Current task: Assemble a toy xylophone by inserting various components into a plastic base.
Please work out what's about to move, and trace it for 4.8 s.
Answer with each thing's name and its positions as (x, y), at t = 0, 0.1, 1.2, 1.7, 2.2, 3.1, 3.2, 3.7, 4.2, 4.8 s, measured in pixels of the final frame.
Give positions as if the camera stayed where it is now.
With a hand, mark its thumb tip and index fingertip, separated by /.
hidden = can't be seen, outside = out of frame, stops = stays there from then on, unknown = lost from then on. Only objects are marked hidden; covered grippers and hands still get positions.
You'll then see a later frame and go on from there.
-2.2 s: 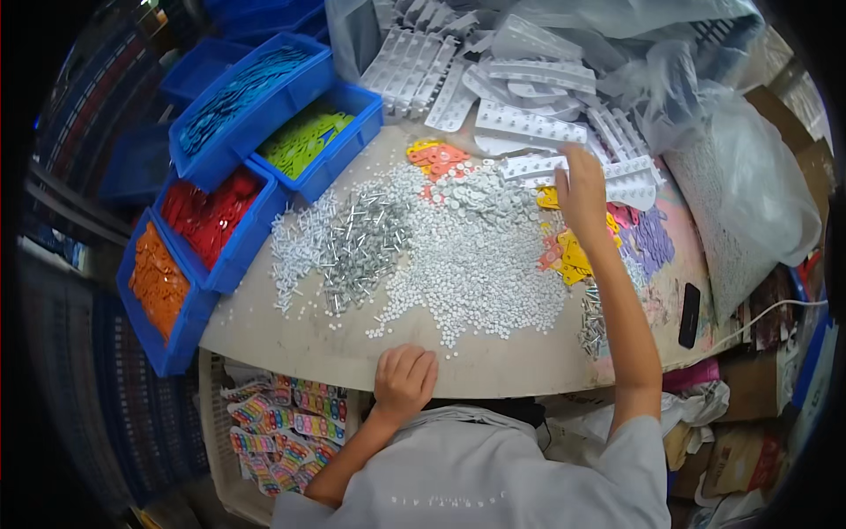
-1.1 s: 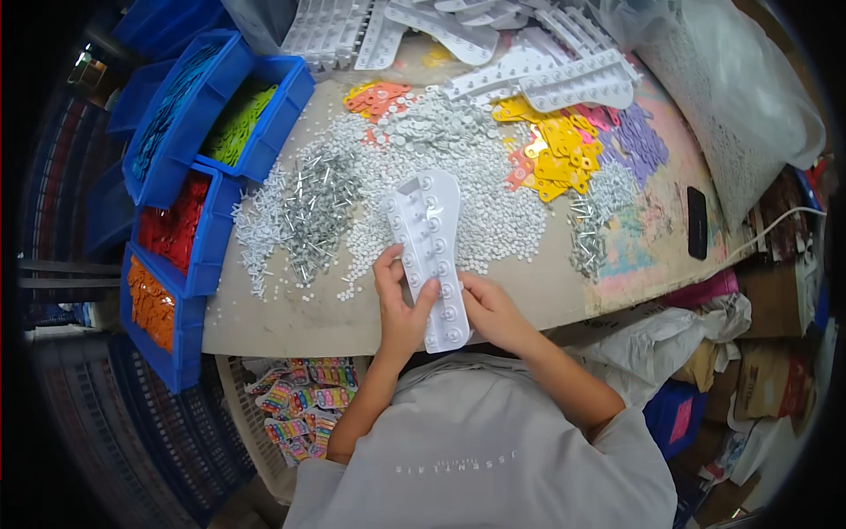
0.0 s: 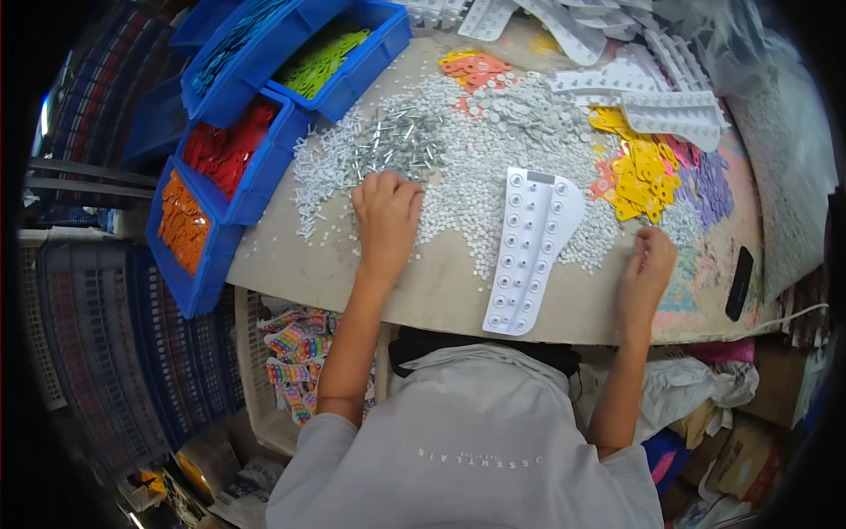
left hand: (419, 196)/(419, 192) (421, 194)/(420, 190) (514, 201)/(511, 188) (529, 200)/(527, 193) (503, 198)/(500, 189) (461, 183)/(470, 168) (484, 200)/(494, 186) (528, 243)/(528, 233) (488, 225)/(492, 214) (423, 185)/(426, 179)
right hand: (639, 239)/(640, 237) (619, 238)/(618, 230) (599, 197)/(604, 189) (620, 217)/(622, 211) (635, 213)/(630, 213) (535, 231)/(539, 223) (533, 234)/(536, 227) (638, 248)/(646, 245) (642, 241)/(643, 240) (536, 268)/(538, 256)

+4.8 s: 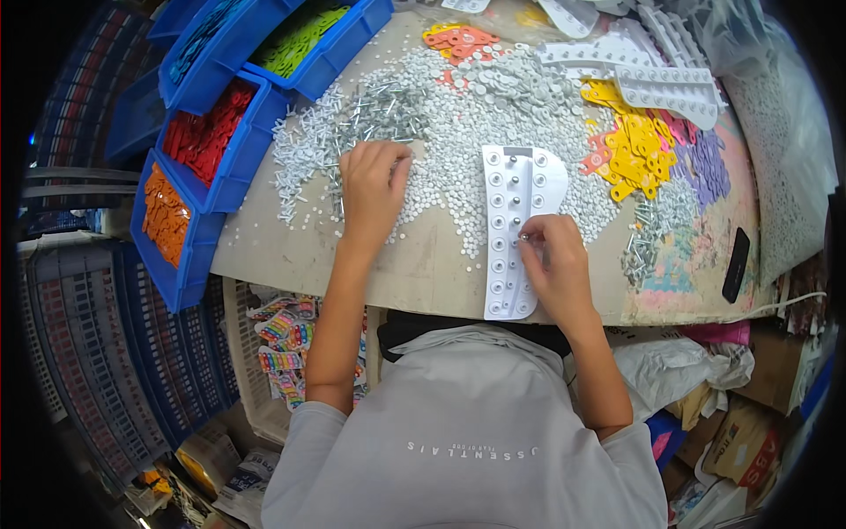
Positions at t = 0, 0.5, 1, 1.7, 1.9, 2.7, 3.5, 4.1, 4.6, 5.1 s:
left hand: (405, 162)/(408, 155) (491, 235)/(492, 222) (515, 264)/(514, 256) (417, 161)/(416, 152) (410, 157)/(409, 149) (487, 269)/(484, 260) (509, 302)/(507, 293) (502, 319)/(508, 307) (510, 161)/(509, 151) (536, 115)/(532, 109)
right hand: (526, 246)/(528, 233) (522, 249)/(529, 242) (624, 230)/(631, 219) (646, 230)/(651, 232) (647, 232)/(647, 234) (520, 293)/(523, 295) (534, 267)/(536, 266) (527, 271)/(534, 267) (576, 141)/(576, 140) (554, 112)/(553, 105)

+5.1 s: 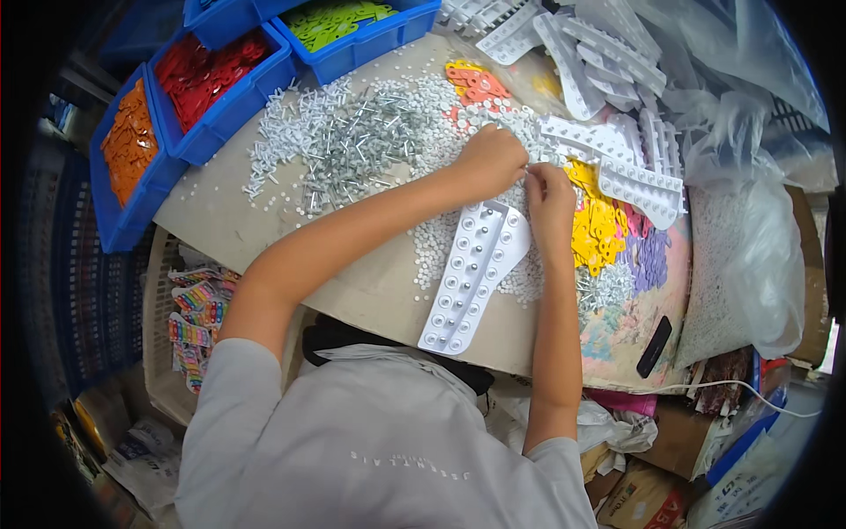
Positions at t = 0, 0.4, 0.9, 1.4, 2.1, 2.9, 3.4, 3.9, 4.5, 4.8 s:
left hand: (517, 175)/(515, 168) (520, 181)/(517, 176) (478, 208)/(478, 202) (477, 204)/(473, 199) (475, 211)/(476, 205) (449, 104)/(449, 102) (474, 183)/(475, 175) (474, 226)/(473, 221) (473, 226)/(470, 219) (465, 152)/(463, 150)
right hand: (534, 177)/(535, 171) (559, 200)/(556, 197) (520, 219)/(520, 218) (516, 220)/(521, 219) (515, 220)/(521, 219) (526, 215)/(530, 216) (557, 183)/(562, 188) (560, 221)/(564, 225) (514, 240)/(518, 235) (513, 245)/(512, 235)

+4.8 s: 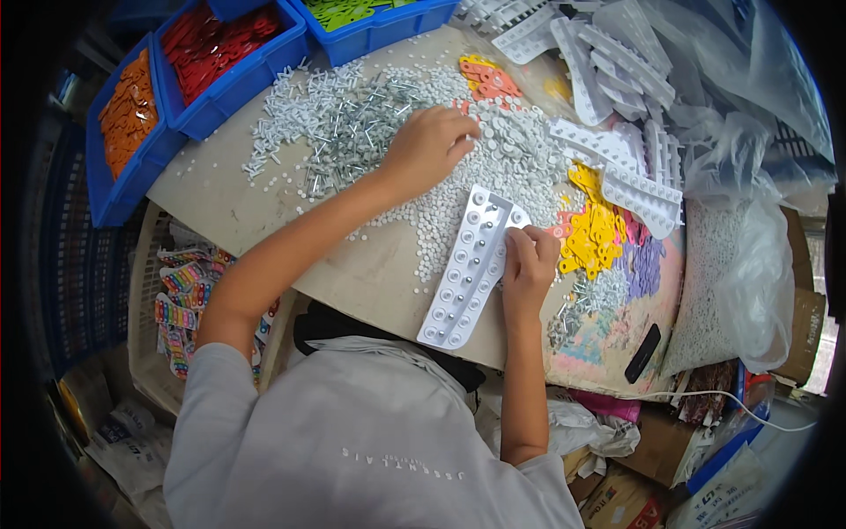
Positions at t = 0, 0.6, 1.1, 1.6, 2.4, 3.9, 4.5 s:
left hand: (474, 147)/(472, 144) (490, 135)/(486, 132) (487, 135)/(486, 132) (474, 153)/(473, 147) (470, 242)/(471, 237) (472, 120)/(471, 113) (462, 262)/(464, 254)
right hand: (514, 243)/(514, 233) (516, 240)/(515, 235) (544, 227)/(546, 220) (554, 183)/(561, 183) (507, 257)/(508, 252) (552, 205)/(556, 206) (543, 207)/(548, 209)

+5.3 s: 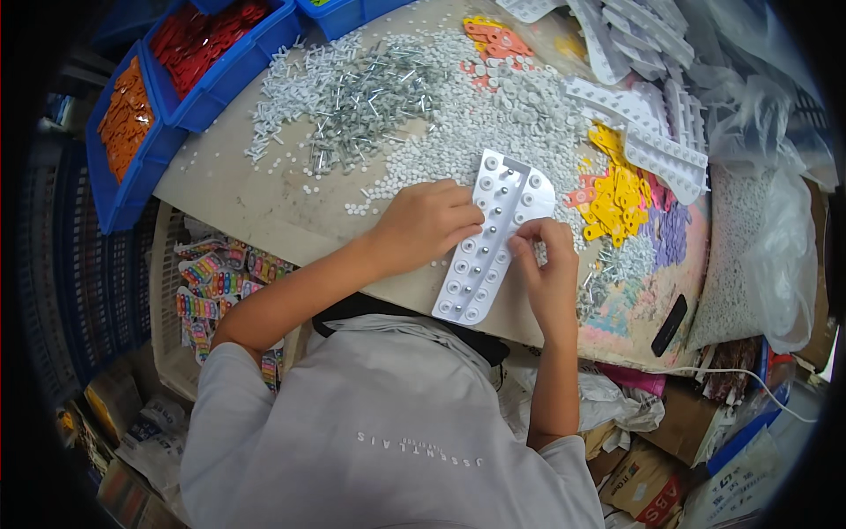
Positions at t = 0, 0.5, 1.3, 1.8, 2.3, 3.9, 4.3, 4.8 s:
left hand: (477, 231)/(473, 223) (481, 234)/(473, 227) (479, 72)/(480, 70) (498, 121)/(495, 115) (472, 221)/(475, 217) (483, 93)/(480, 89) (482, 80)/(480, 75) (507, 166)/(507, 165)
right hand: (515, 244)/(519, 238) (514, 248)/(516, 238) (569, 206)/(571, 200) (571, 151)/(573, 152) (560, 150)/(562, 148) (523, 251)/(530, 246) (569, 150)/(572, 150) (563, 152)/(570, 155)

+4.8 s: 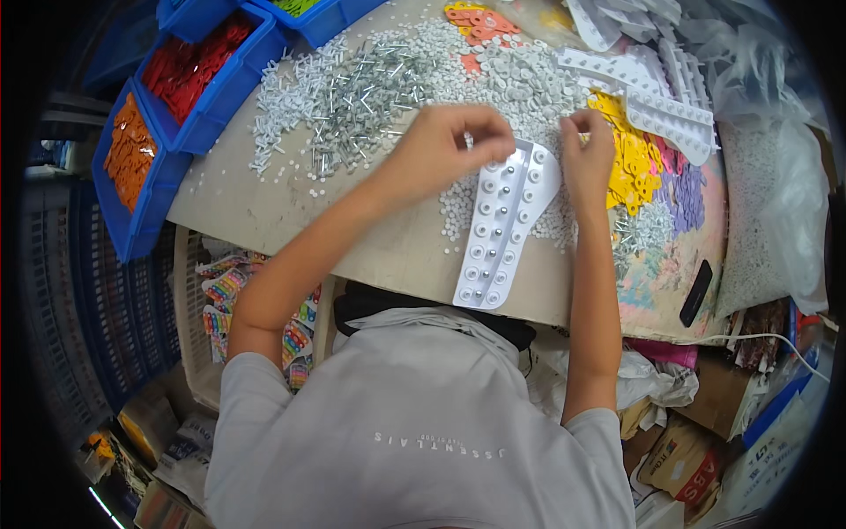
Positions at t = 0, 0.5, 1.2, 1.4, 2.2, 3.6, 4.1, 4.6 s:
left hand: (504, 144)/(504, 143) (475, 262)/(480, 254) (474, 260)/(474, 251) (463, 204)/(459, 194) (465, 44)/(462, 41) (470, 280)/(476, 272) (470, 281)/(476, 271) (461, 143)/(461, 135)
right hand: (563, 124)/(570, 127) (521, 260)/(523, 254) (513, 264)/(517, 256) (512, 266)/(513, 254) (555, 237)/(556, 230) (508, 280)/(510, 276) (500, 283)/(507, 275) (520, 265)/(528, 254)

